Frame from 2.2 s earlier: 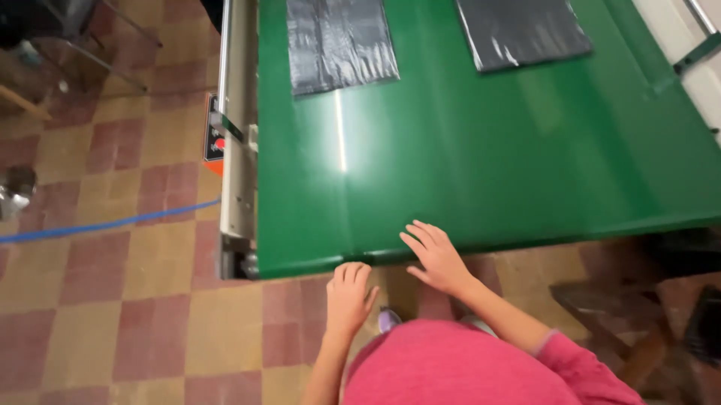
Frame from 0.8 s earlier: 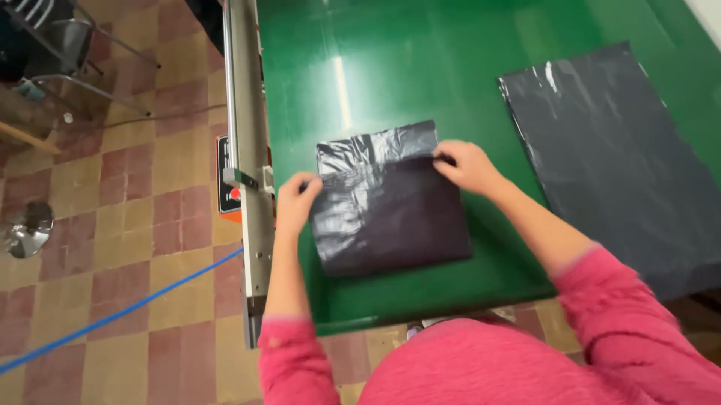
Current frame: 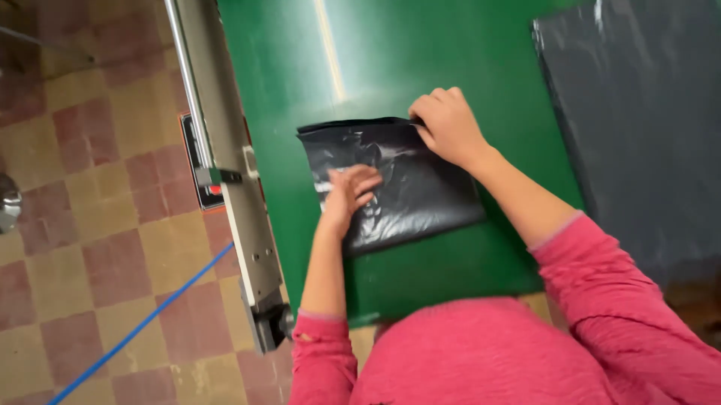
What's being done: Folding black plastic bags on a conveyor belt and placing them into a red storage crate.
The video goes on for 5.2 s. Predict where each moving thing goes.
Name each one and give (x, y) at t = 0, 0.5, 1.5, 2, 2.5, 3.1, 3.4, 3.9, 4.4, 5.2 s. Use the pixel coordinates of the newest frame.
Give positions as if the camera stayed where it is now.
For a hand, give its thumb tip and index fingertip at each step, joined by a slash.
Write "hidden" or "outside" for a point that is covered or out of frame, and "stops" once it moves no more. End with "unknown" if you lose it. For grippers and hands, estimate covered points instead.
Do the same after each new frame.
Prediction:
black plastic bag: (394, 186) (399, 192) (385, 211) (381, 169) stops
black plastic bag: (642, 129) (642, 129) (642, 129) (680, 106) (673, 34) (605, 47) (609, 32) (664, 36) (686, 78) (618, 137)
left hand: (337, 166)/(364, 164) (362, 240)/(332, 216) (371, 215)/(356, 210) (601, 238)/(628, 223) (556, 118)/(547, 123) (517, 23)/(486, 13) (550, 60)/(549, 59) (545, 99)/(509, 80) (619, 102)/(602, 119) (564, 155)/(562, 143)
right hand: (421, 126)/(420, 119) (458, 209)/(454, 204) (460, 245)/(445, 246) (637, 240)/(621, 222) outside outside outside (677, 87)/(676, 80) (608, 159)/(597, 145) (604, 144)/(620, 114)

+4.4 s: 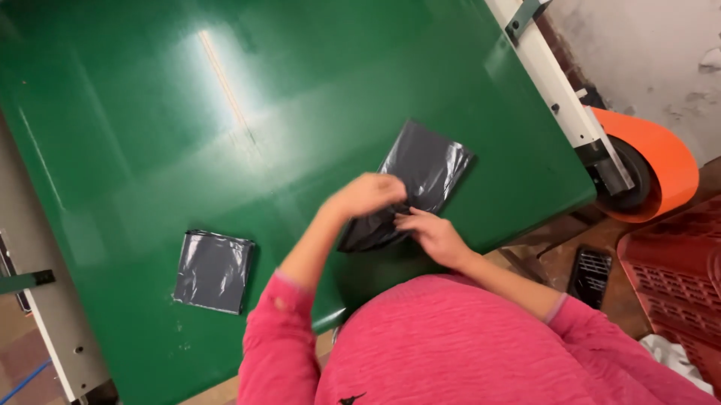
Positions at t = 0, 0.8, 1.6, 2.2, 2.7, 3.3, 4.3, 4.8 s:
black plastic bag: (214, 272) (214, 272) (192, 305) hidden hidden hidden hidden hidden
black plastic bag: (415, 180) (365, 236) (137, 302) (362, 386) outside outside hidden hidden
black plastic bag: hidden hidden hidden hidden hidden hidden (75, 260) (144, 357)
left hand: (401, 188)/(399, 199) (349, 243)/(343, 234) (164, 271)/(133, 259) (336, 338)/(345, 326) (470, 394)/(476, 371) outside/(457, 387) outside outside
right hand: (412, 233)/(400, 221) (398, 223)/(407, 197) (198, 290)/(210, 257) (362, 351)/(368, 327) outside (701, 366)/outside outside/(233, 380) outside

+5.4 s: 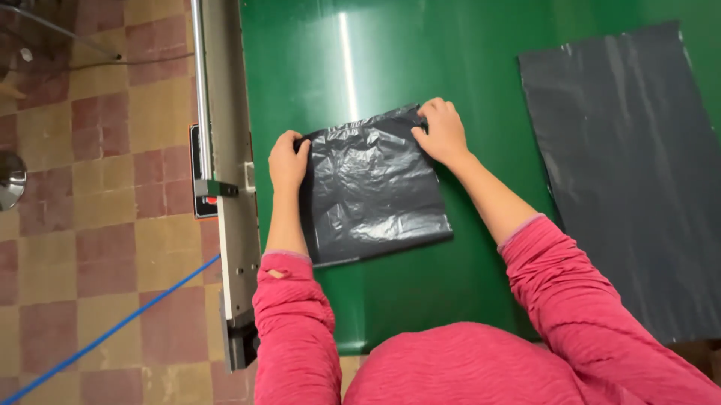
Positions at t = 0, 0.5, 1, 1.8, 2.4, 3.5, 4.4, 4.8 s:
black plastic bag: (374, 187) (372, 193) (384, 206) (384, 212) (377, 215) (328, 213) stops
black plastic bag: (631, 180) (631, 180) (631, 180) (631, 180) (631, 180) (631, 112) (560, 71) (606, 92)
left hand: (305, 140)/(297, 136) (345, 168)/(345, 165) (310, 194)/(311, 180) (344, 244)/(345, 237) (358, 234)/(355, 231) (507, 168)/(498, 173) (440, 113)/(483, 98) (511, 144)/(470, 125)
right hand: (414, 130)/(420, 116) (395, 130)/(393, 120) (443, 227)/(441, 224) (436, 259)/(439, 253) (408, 226)/(399, 223) (663, 124)/(660, 120) (566, 62)/(562, 45) (617, 137)/(616, 130)

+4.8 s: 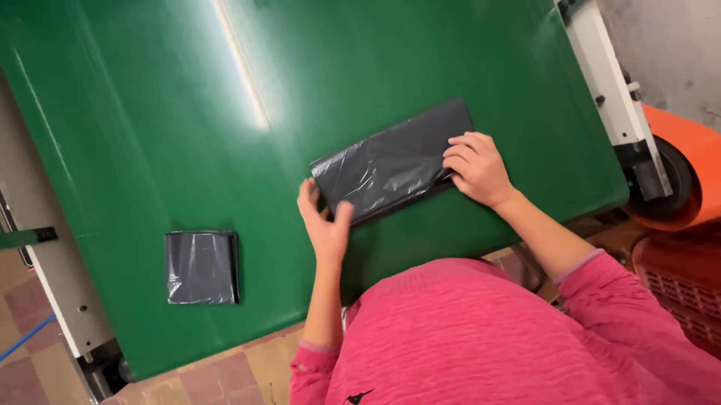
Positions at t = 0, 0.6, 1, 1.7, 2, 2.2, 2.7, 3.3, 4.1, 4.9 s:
black plastic bag: (392, 161) (405, 202) (397, 200) (146, 364) (166, 361) (178, 366) outside outside hidden hidden
left hand: (349, 198)/(310, 180) (375, 176)/(389, 195) (378, 172)/(362, 175) (174, 288)/(156, 289) (211, 290)/(180, 280) (222, 289)/(202, 284) (265, 335)/(271, 317) (445, 348)/(453, 336) (399, 377)/(398, 363) outside
right hand: (453, 168)/(448, 164) (422, 218)/(412, 208) (433, 188)/(427, 182) (236, 281)/(234, 261) (253, 289)/(262, 257) (254, 303)/(260, 273) (287, 331)/(284, 314) outside outside outside/(239, 393)

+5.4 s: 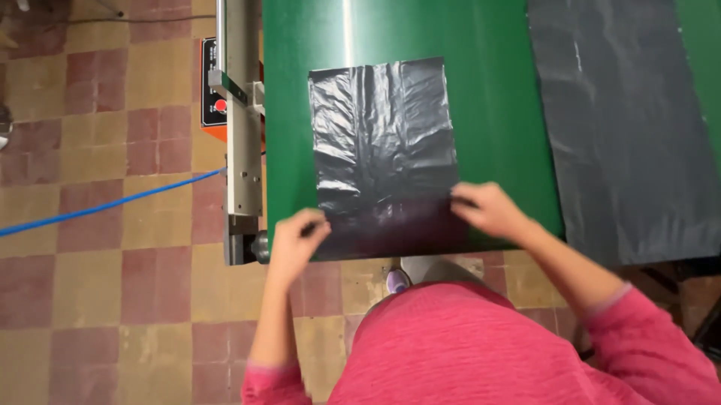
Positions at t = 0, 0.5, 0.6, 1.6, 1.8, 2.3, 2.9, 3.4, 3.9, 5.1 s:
black plastic bag: (385, 160) (377, 178) (375, 178) (389, 167) (411, 186) (399, 203) (386, 201) stops
black plastic bag: (625, 124) (625, 124) (625, 124) (625, 124) (625, 124) (625, 124) (601, 128) (605, 62) (554, 80) (628, 84)
left hand: (328, 228)/(322, 221) (315, 134)/(306, 130) (315, 133)/(305, 127) (344, 220)/(340, 202) (378, 246)/(373, 240) (370, 199)/(357, 201) (559, 245)/(580, 224) (535, 150)/(528, 157) (480, 56)/(464, 54) (566, 169)/(553, 165)
right hand: (453, 209)/(451, 199) (406, 117)/(409, 97) (403, 115)/(406, 93) (439, 193)/(431, 181) (411, 241)/(392, 223) (421, 220)/(415, 215) (631, 238)/(632, 200) (679, 111)/(672, 101) (549, 29)/(549, 5) (578, 163)/(566, 138)

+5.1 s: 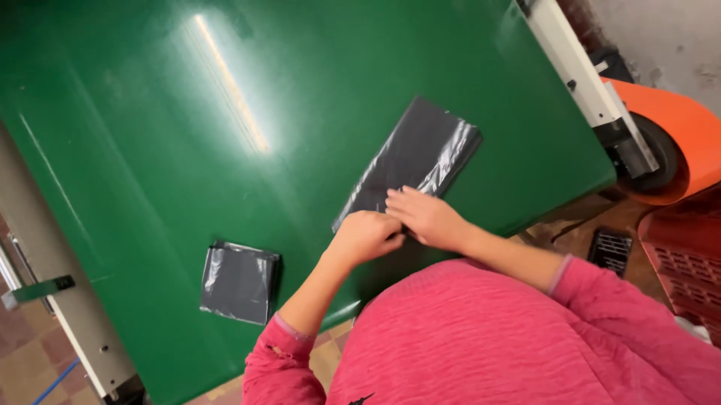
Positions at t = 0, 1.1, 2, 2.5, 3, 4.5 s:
black plastic bag: (411, 166) (241, 265) (270, 328) outside outside hidden
left hand: (399, 238)/(388, 234) (228, 251)/(209, 241) (263, 288)/(255, 273) (561, 377)/(581, 367) (542, 355)/(548, 344) outside/(282, 391)
right hand: (408, 231)/(387, 211) (297, 246)/(297, 228) (275, 301)/(282, 259) outside (709, 364)/(713, 352) (349, 393)/(332, 379)

